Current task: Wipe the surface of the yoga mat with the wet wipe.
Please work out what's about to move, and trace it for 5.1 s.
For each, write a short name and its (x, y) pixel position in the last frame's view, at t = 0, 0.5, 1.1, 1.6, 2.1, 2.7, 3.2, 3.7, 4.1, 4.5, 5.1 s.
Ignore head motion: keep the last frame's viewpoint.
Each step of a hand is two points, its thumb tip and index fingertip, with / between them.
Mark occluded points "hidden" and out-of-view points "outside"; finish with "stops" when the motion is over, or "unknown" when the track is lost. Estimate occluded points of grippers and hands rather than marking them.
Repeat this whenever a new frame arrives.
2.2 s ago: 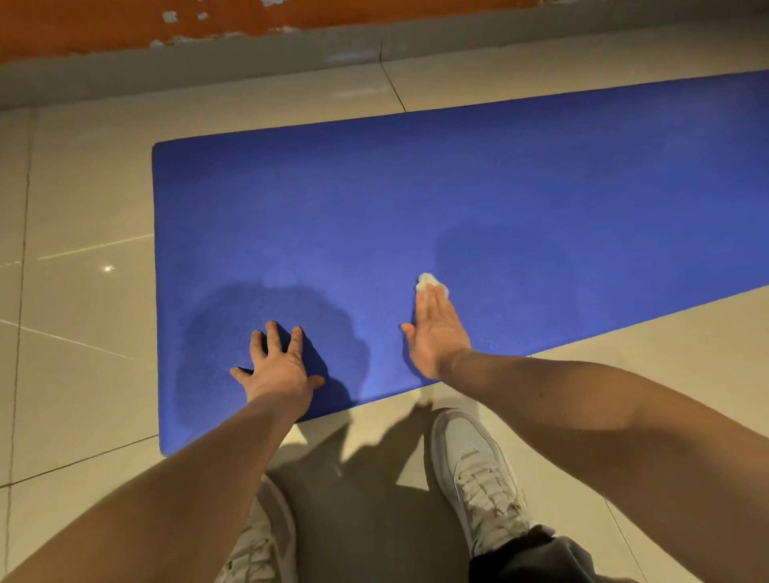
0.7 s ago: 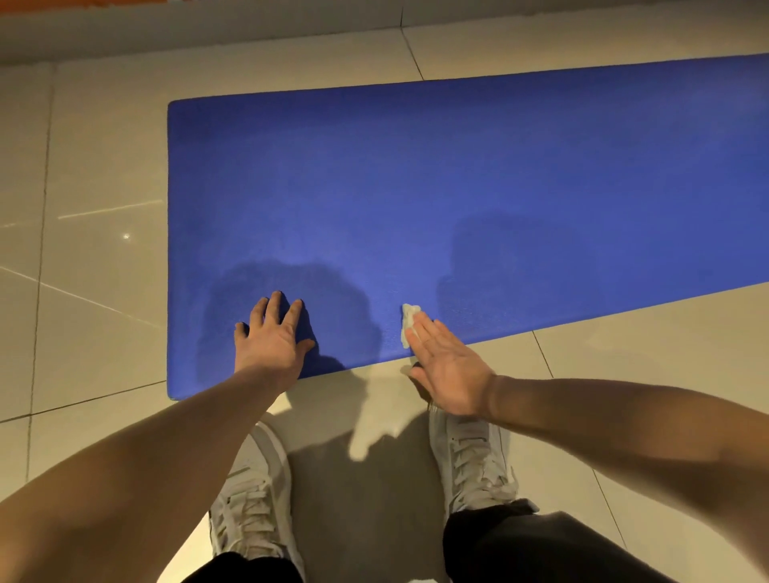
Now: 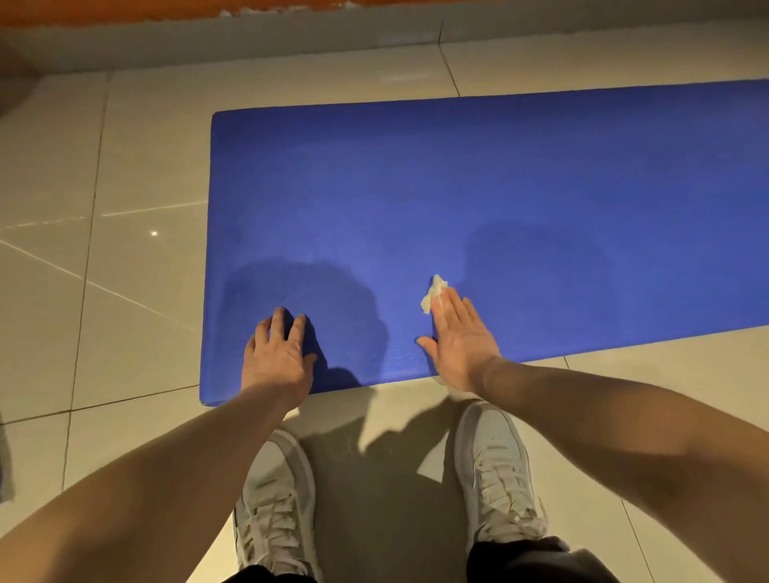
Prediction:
white wet wipe: (435, 295) (371, 328) (415, 322) (374, 344) (341, 336) (285, 346) (371, 327) (368, 338) (342, 349) (347, 340) (327, 318)
left hand: (312, 348)/(297, 311) (319, 335)/(316, 305) (377, 311)/(382, 318) (339, 331)/(339, 331) (347, 334)/(339, 342) (278, 370)/(268, 364) (276, 356)/(279, 351) (306, 364)/(281, 310) (305, 365)/(281, 309) (309, 365)/(285, 307) (293, 329)/(271, 284)
right hand: (421, 334)/(436, 294) (378, 348)/(364, 322) (429, 311)/(424, 307) (391, 332)/(449, 346) (355, 314)/(345, 324) (288, 353)/(288, 335) (381, 329)/(383, 339) (340, 371)/(361, 334) (318, 392)/(331, 350) (315, 381)/(332, 339) (299, 363)/(329, 325)

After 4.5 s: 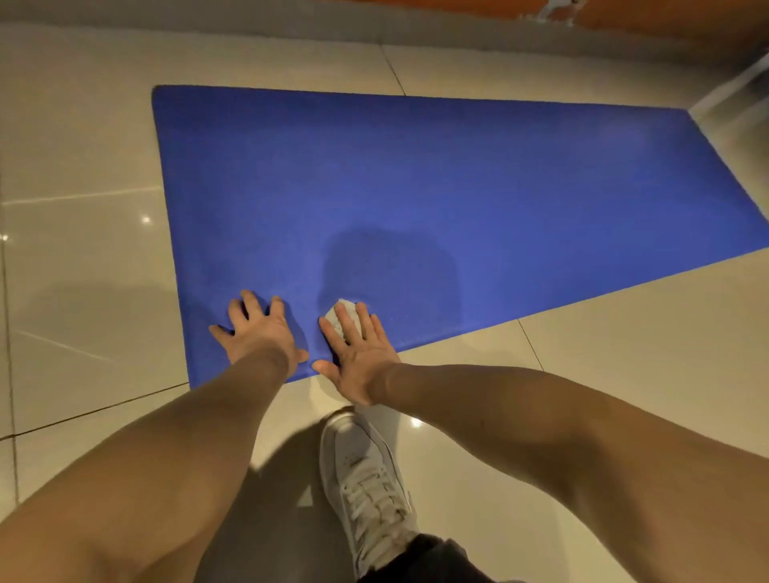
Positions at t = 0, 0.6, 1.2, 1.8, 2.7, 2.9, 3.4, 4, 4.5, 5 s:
white wet wipe: (344, 319) (326, 298) (315, 279) (344, 230) (291, 224) (328, 190) (314, 180) (329, 148) (330, 132) (323, 120)
left hand: (307, 347)/(274, 292) (286, 314)/(256, 269) (275, 296)/(240, 249) (277, 297)/(234, 244) (251, 247)/(231, 223) (256, 242)/(233, 204) (257, 240)/(235, 203) (241, 191)/(222, 163) (235, 182)/(209, 144) (236, 182)/(210, 143)
right hand: (318, 361)/(326, 320) (310, 342)/(321, 307) (321, 312)/(319, 279) (338, 262)/(344, 232) (288, 266)/(293, 233) (323, 226)/(329, 194) (314, 214)/(317, 181) (319, 177)/(329, 152) (313, 157)/(330, 136) (307, 142)/(324, 123)

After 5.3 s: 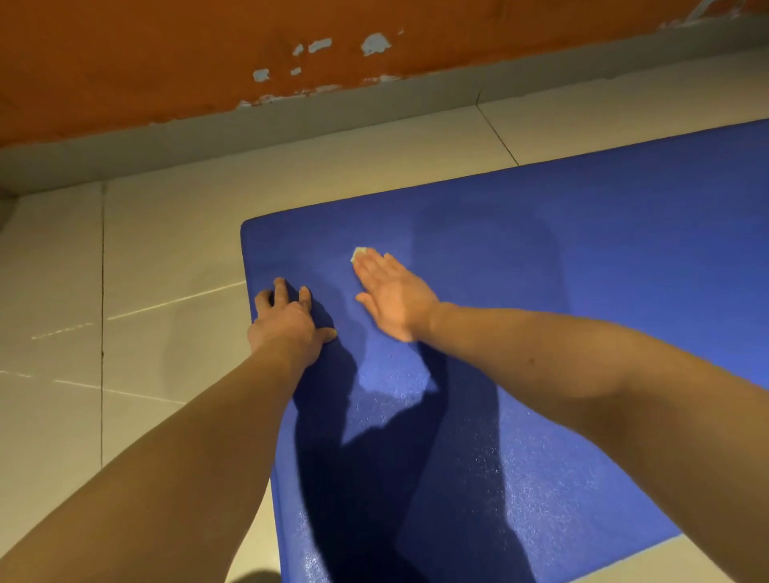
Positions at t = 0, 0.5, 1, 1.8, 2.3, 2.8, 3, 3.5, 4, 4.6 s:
white wet wipe: (359, 255) (365, 222) (338, 206) (373, 246) (383, 226) (378, 218) (326, 223) (322, 220) (308, 227) (354, 233)
right hand: (363, 291)/(364, 255) (366, 257)/(371, 223) (321, 240)/(328, 216) (358, 220)/(380, 199) (360, 254)/(372, 224) (361, 242)/(376, 214) (312, 258)/(320, 225) (314, 242)/(321, 212) (307, 257)/(307, 222) (363, 265)/(360, 225)

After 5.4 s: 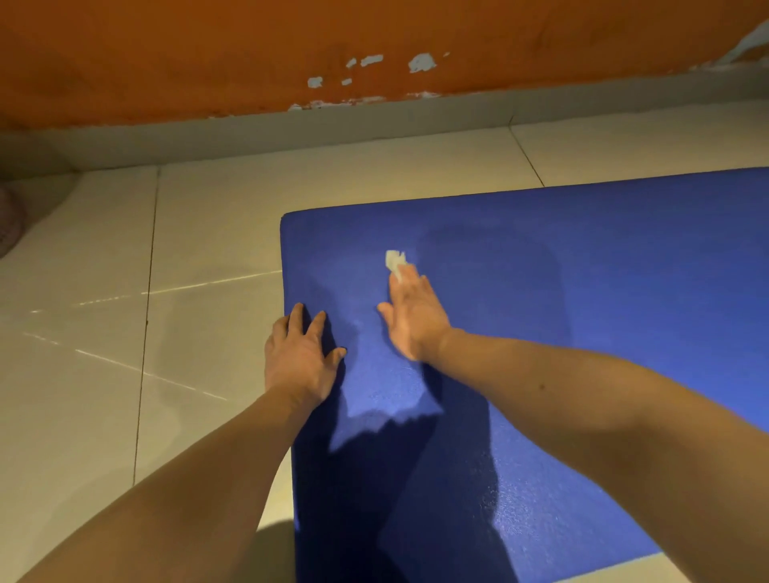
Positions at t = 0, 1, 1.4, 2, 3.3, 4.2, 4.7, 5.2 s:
white wet wipe: (395, 262) (420, 287) (389, 341) (391, 368) (451, 418) (457, 549) (489, 582) outside
left hand: (340, 342)/(317, 307) (339, 403)/(316, 354) (341, 422)/(318, 374) (342, 462)/(319, 407) (353, 572)/(326, 507) outside/(323, 522) (351, 582)/(323, 521) outside/(321, 533)
right hand: (382, 305)/(395, 264) (418, 323)/(433, 285) (392, 385)/(386, 338) (396, 416)/(384, 366) (445, 472)/(464, 416) outside/(470, 567) outside/(504, 569) outside

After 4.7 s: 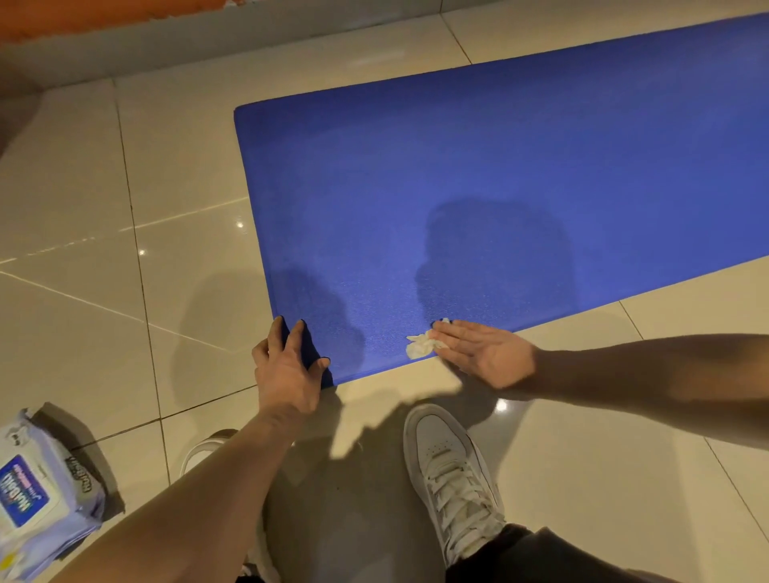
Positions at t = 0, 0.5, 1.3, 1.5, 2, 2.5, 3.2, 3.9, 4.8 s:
white wet wipe: (423, 345) (363, 371) (306, 343) (291, 331) (285, 341) (285, 349) (386, 350) (377, 331) (348, 307)
left hand: (322, 356)/(297, 322) (319, 364)/(296, 328) (292, 385)/(293, 367) (291, 386)/(287, 369) (285, 395)/(286, 375) (273, 393)/(285, 380) (277, 377)/(282, 370) (284, 368)/(281, 368) (283, 355)/(278, 356)
right hand: (457, 354)/(435, 339) (409, 384)/(369, 374) (324, 346)/(316, 360) (306, 342)/(298, 344) (293, 333)/(283, 341) (303, 332)/(299, 349) (398, 346)/(398, 349) (388, 327)/(393, 327) (364, 317)/(359, 314)

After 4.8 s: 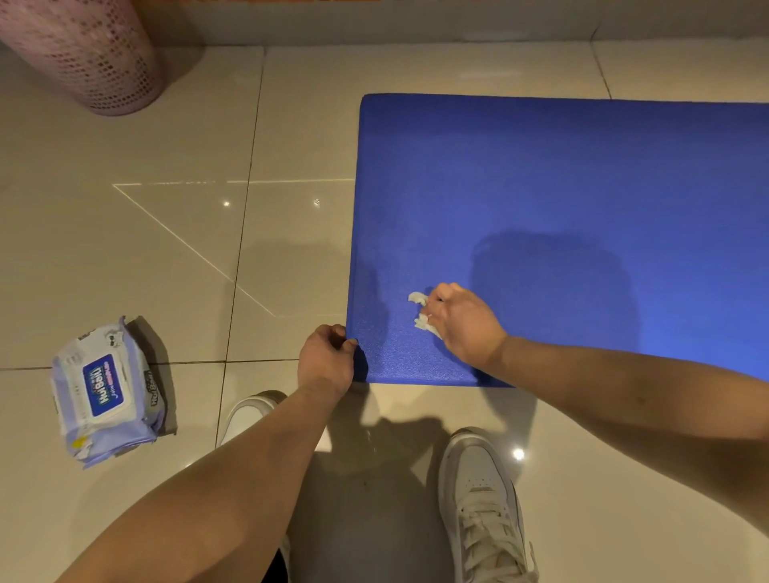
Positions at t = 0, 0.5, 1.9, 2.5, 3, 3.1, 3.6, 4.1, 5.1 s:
white wet wipe: (422, 311) (417, 308) (347, 280) (404, 212) (374, 221) (408, 196) (366, 204) (368, 185) (354, 174)
left hand: (349, 339)/(344, 338) (350, 328)/(345, 326) (348, 304)/(349, 309) (346, 283)/(350, 284) (353, 263)/(354, 262) (354, 261)/(352, 261) (353, 252)/(352, 254) (355, 230)/(357, 232) (359, 202)/(357, 209)
right hand: (434, 326)/(430, 322) (435, 312)/(427, 315) (361, 274)/(355, 278) (413, 228)/(411, 222) (385, 237)/(391, 240) (417, 211)/(414, 211) (384, 209)/(375, 209) (383, 196)/(382, 193) (371, 169)/(369, 171)

